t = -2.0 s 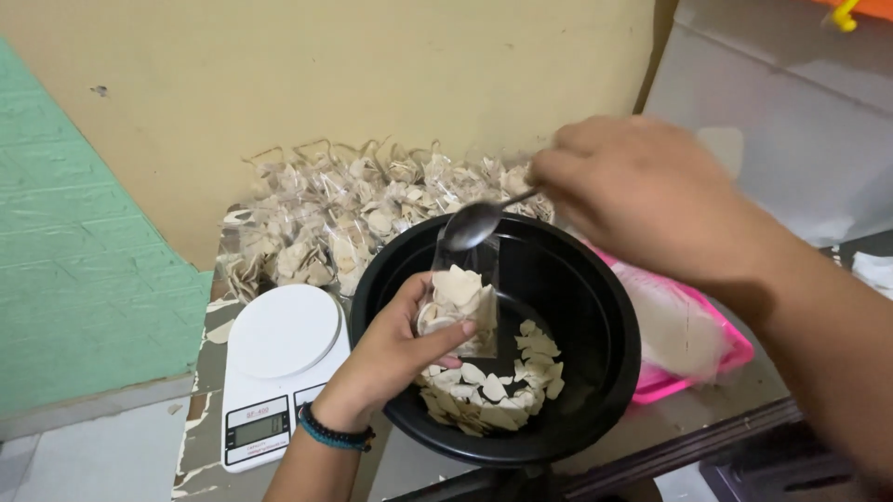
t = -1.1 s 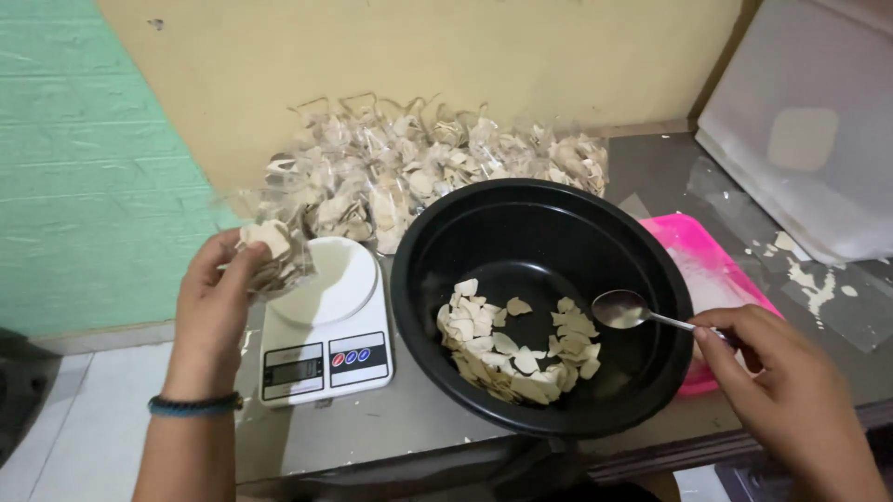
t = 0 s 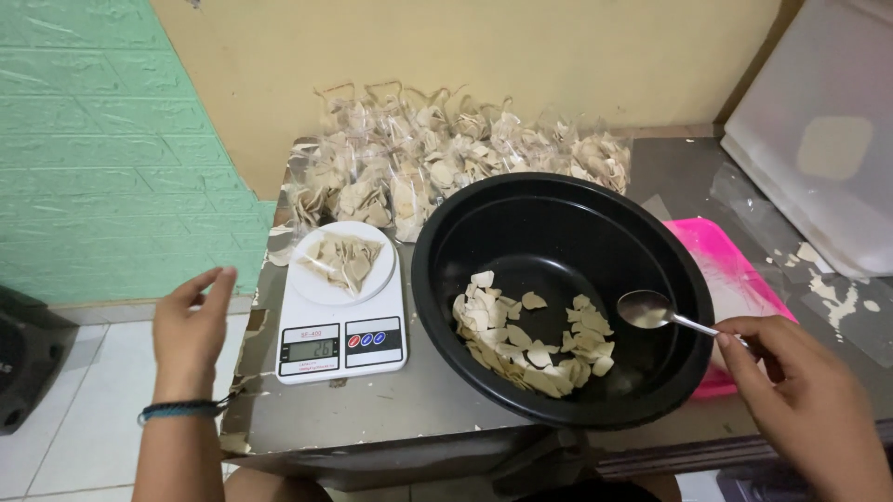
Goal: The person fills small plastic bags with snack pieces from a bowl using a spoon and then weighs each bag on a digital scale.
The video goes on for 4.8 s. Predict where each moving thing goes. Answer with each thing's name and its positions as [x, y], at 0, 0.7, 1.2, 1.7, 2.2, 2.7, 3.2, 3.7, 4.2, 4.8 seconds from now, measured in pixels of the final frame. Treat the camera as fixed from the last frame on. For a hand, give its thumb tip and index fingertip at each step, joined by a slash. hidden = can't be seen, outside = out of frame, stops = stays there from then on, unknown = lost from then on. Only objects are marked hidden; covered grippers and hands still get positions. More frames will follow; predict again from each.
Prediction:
metal spoon: [674, 318] [677, 317] [676, 320] [576, 265] [538, 326] [560, 316] [614, 176] [606, 219] [520, 307] [559, 265]
clear plastic bag of snack pieces: [342, 261] [342, 261] [336, 259] [309, 245] [332, 279] [426, 252] [519, 272] [507, 252] [498, 244] [497, 246]
left hand: [229, 268]/[221, 271] [284, 266]/[276, 297] [294, 261]/[295, 268] [256, 254]/[263, 246] [264, 255]/[278, 251] [447, 308]/[415, 216] [538, 308]/[515, 232] [529, 288]/[502, 222] [524, 281]/[495, 219] [521, 283]/[495, 220]
right hand: [730, 345]/[715, 347] [731, 345]/[720, 343] [730, 344]/[716, 348] [604, 254]/[604, 256] [570, 305]/[560, 314] [594, 294]/[589, 304] [677, 160]/[668, 176] [647, 214]/[640, 208] [554, 283]/[542, 291] [572, 261]/[579, 263]

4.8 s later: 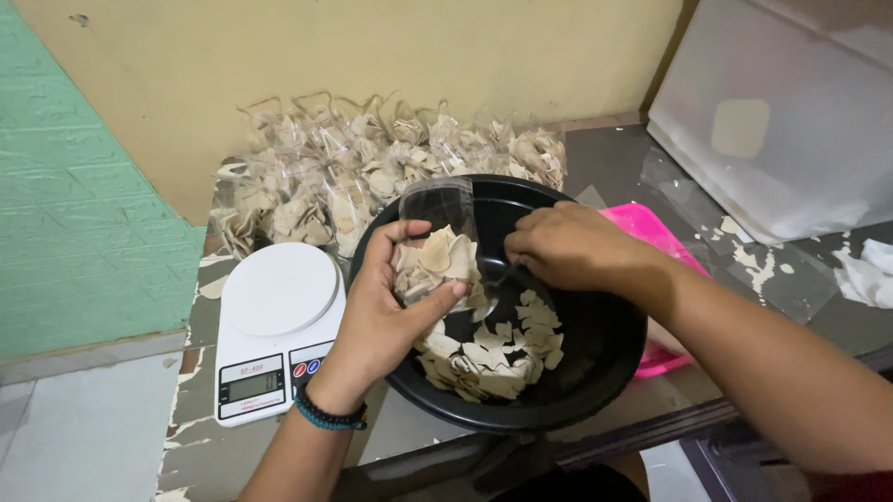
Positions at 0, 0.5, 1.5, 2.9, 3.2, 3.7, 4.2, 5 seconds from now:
metal spoon: [505, 266] [465, 321] [503, 305] [624, 264] [605, 299] [609, 312] [618, 305] [620, 303]
clear plastic bag of snack pieces: [437, 257] [438, 260] [436, 258] [278, 243] [269, 281] [276, 288] stops
left hand: [461, 293]/[430, 232] [463, 294]/[433, 232] [464, 294]/[432, 233] [258, 227]/[262, 228] [241, 260]/[241, 266] [242, 261]/[237, 290] [125, 279]/[130, 294] [217, 285]/[216, 304]
right hand: [516, 261]/[524, 262] [490, 295]/[492, 297] [531, 281]/[523, 290] [693, 276]/[676, 276] [668, 312]/[645, 312] [671, 329]/[648, 327] [677, 323]/[661, 315] [680, 323]/[665, 320]

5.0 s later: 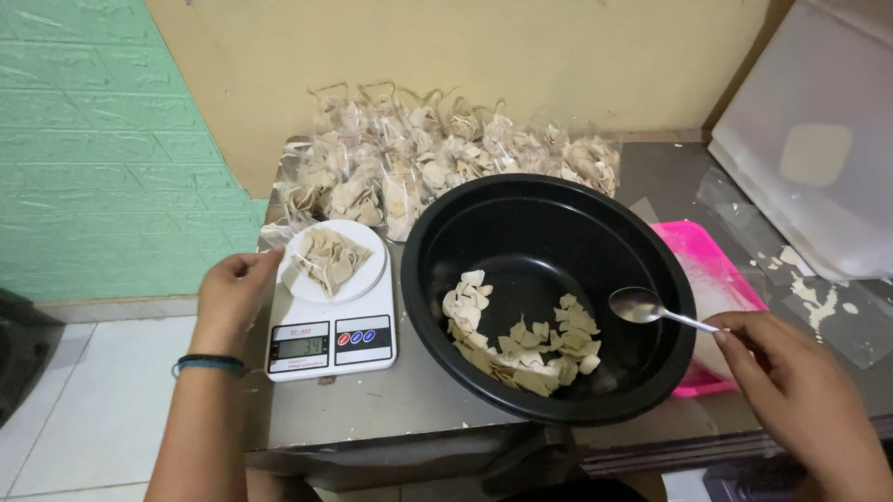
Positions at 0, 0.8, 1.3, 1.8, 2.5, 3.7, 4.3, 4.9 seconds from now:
metal spoon: [664, 312] [664, 315] [676, 245] [609, 226] [576, 253] [579, 252] [566, 265] [588, 244]
clear plastic bag of snack pieces: [328, 258] [330, 232] [492, 278] [520, 295] [531, 310] [528, 303] stops
left hand: [278, 247]/[273, 266] [283, 216]/[288, 223] [488, 280]/[494, 246] [535, 299]/[537, 290] [534, 350]/[556, 297] [542, 333]/[551, 308] [532, 343]/[545, 320] [528, 338]/[540, 308]
right hand: [727, 338]/[710, 335] [725, 341]/[710, 338] [749, 275]/[722, 258] [682, 213]/[671, 218] [620, 224]/[621, 238] [626, 225]/[619, 239] [609, 235]/[588, 245] [634, 209]/[606, 218]

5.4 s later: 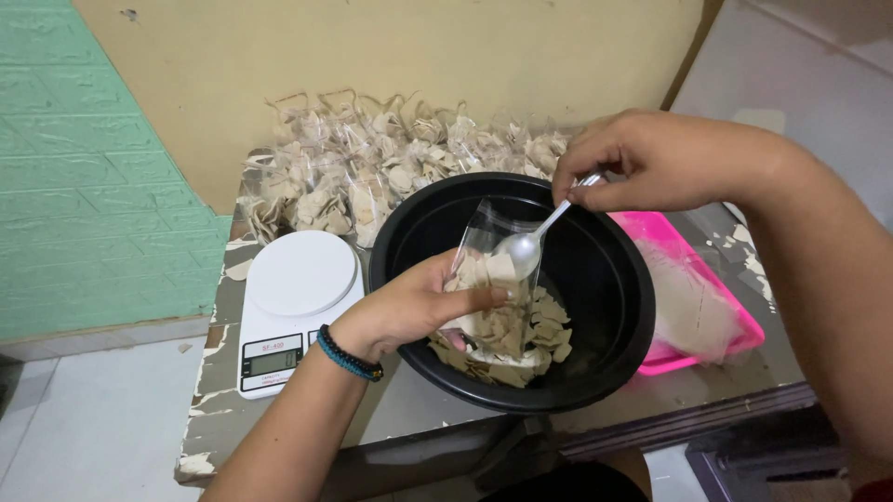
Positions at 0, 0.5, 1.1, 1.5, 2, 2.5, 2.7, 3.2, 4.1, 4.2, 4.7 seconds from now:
metal spoon: [543, 230] [547, 233] [578, 207] [583, 280] [554, 303] [559, 304] [561, 305] [560, 306] [541, 296] [539, 305] [527, 330]
clear plastic bag of snack pieces: [491, 289] [490, 289] [488, 262] [347, 214] [294, 262] [286, 263] [288, 267] [281, 269] [285, 268] [285, 267] [291, 258]
left hand: [505, 296]/[506, 287] [504, 291]/[512, 278] [497, 282]/[493, 261] [364, 223]/[351, 206] [290, 247]/[271, 245] [265, 245]/[262, 260] [268, 250]/[259, 275] [229, 273]/[226, 283] [241, 272]/[237, 281] [238, 271]/[238, 270] [256, 240]/[257, 236]
right hand: [580, 197]/[556, 211] [586, 199]/[567, 216] [620, 185]/[599, 194] [631, 271]/[611, 269] [605, 308]/[592, 304] [610, 311]/[597, 306] [612, 312]/[597, 307] [611, 312]/[597, 309] [579, 285]/[574, 289] [570, 291]/[571, 293] [561, 337]/[574, 333]

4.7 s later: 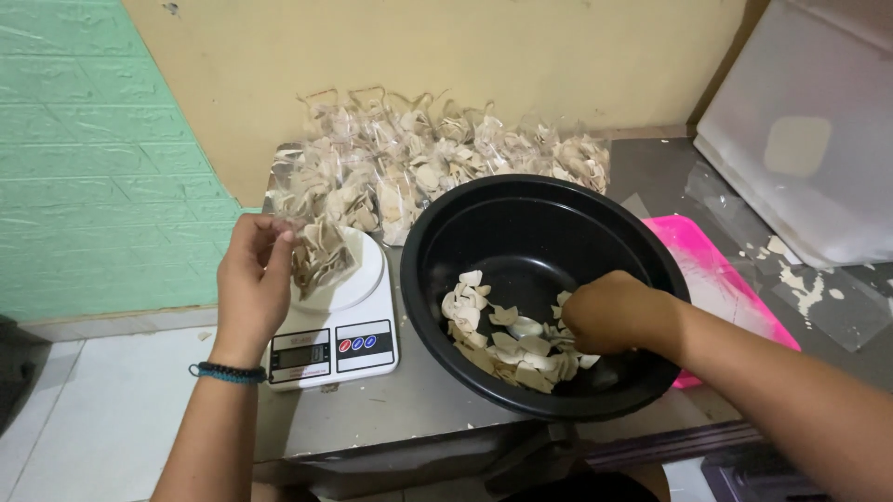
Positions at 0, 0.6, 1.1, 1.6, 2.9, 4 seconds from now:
metal spoon: [548, 333] [531, 332] [524, 328] stops
clear plastic bag of snack pieces: [317, 252] [337, 248] [478, 261] [602, 119] [597, 174] [597, 174]
left hand: [284, 233]/[286, 229] [286, 233]/[288, 231] [447, 245]/[451, 239] [411, 312]/[383, 275] [353, 383]/[319, 371] [480, 469]/[504, 429]
right hand: [583, 341]/[596, 338] [574, 352]/[580, 342] [501, 228]/[489, 200] [647, 76]/[642, 80] [688, 235]/[680, 223] [598, 477]/[593, 498]

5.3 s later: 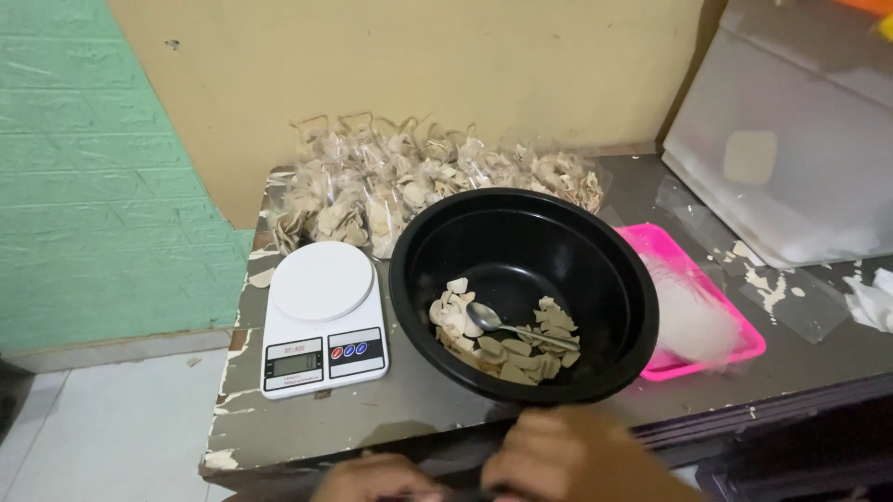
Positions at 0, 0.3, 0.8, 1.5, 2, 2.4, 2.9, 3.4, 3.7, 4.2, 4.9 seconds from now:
metal spoon: [512, 328] [512, 328] [515, 329] [543, 329] [534, 368] [524, 410] [487, 400] [445, 405] [466, 386] [513, 276] [515, 345]
empty clear plastic bag: hidden [397, 431] [380, 416] [414, 410] [519, 480] [572, 384] [466, 417] [445, 407] [390, 381] [347, 303] [372, 273]
left hand: [441, 496]/[444, 492] [391, 455]/[384, 452] [379, 442]/[351, 460] [388, 431]/[378, 426] [508, 492]/[499, 466] [415, 352]/[432, 305] [444, 428]/[432, 356] [391, 401]/[393, 361] [333, 360]/[343, 331] [272, 294]/[309, 288] [309, 259]/[345, 252]
right hand: [491, 479]/[495, 468] [535, 325]/[536, 323] [546, 332]/[557, 329] [626, 334]/[623, 336] [536, 431]/[505, 409] [571, 424]/[540, 413] [523, 434]/[501, 382] [506, 424]/[488, 368] [532, 408]/[518, 373] [551, 266]/[537, 273] [537, 313]/[523, 326]

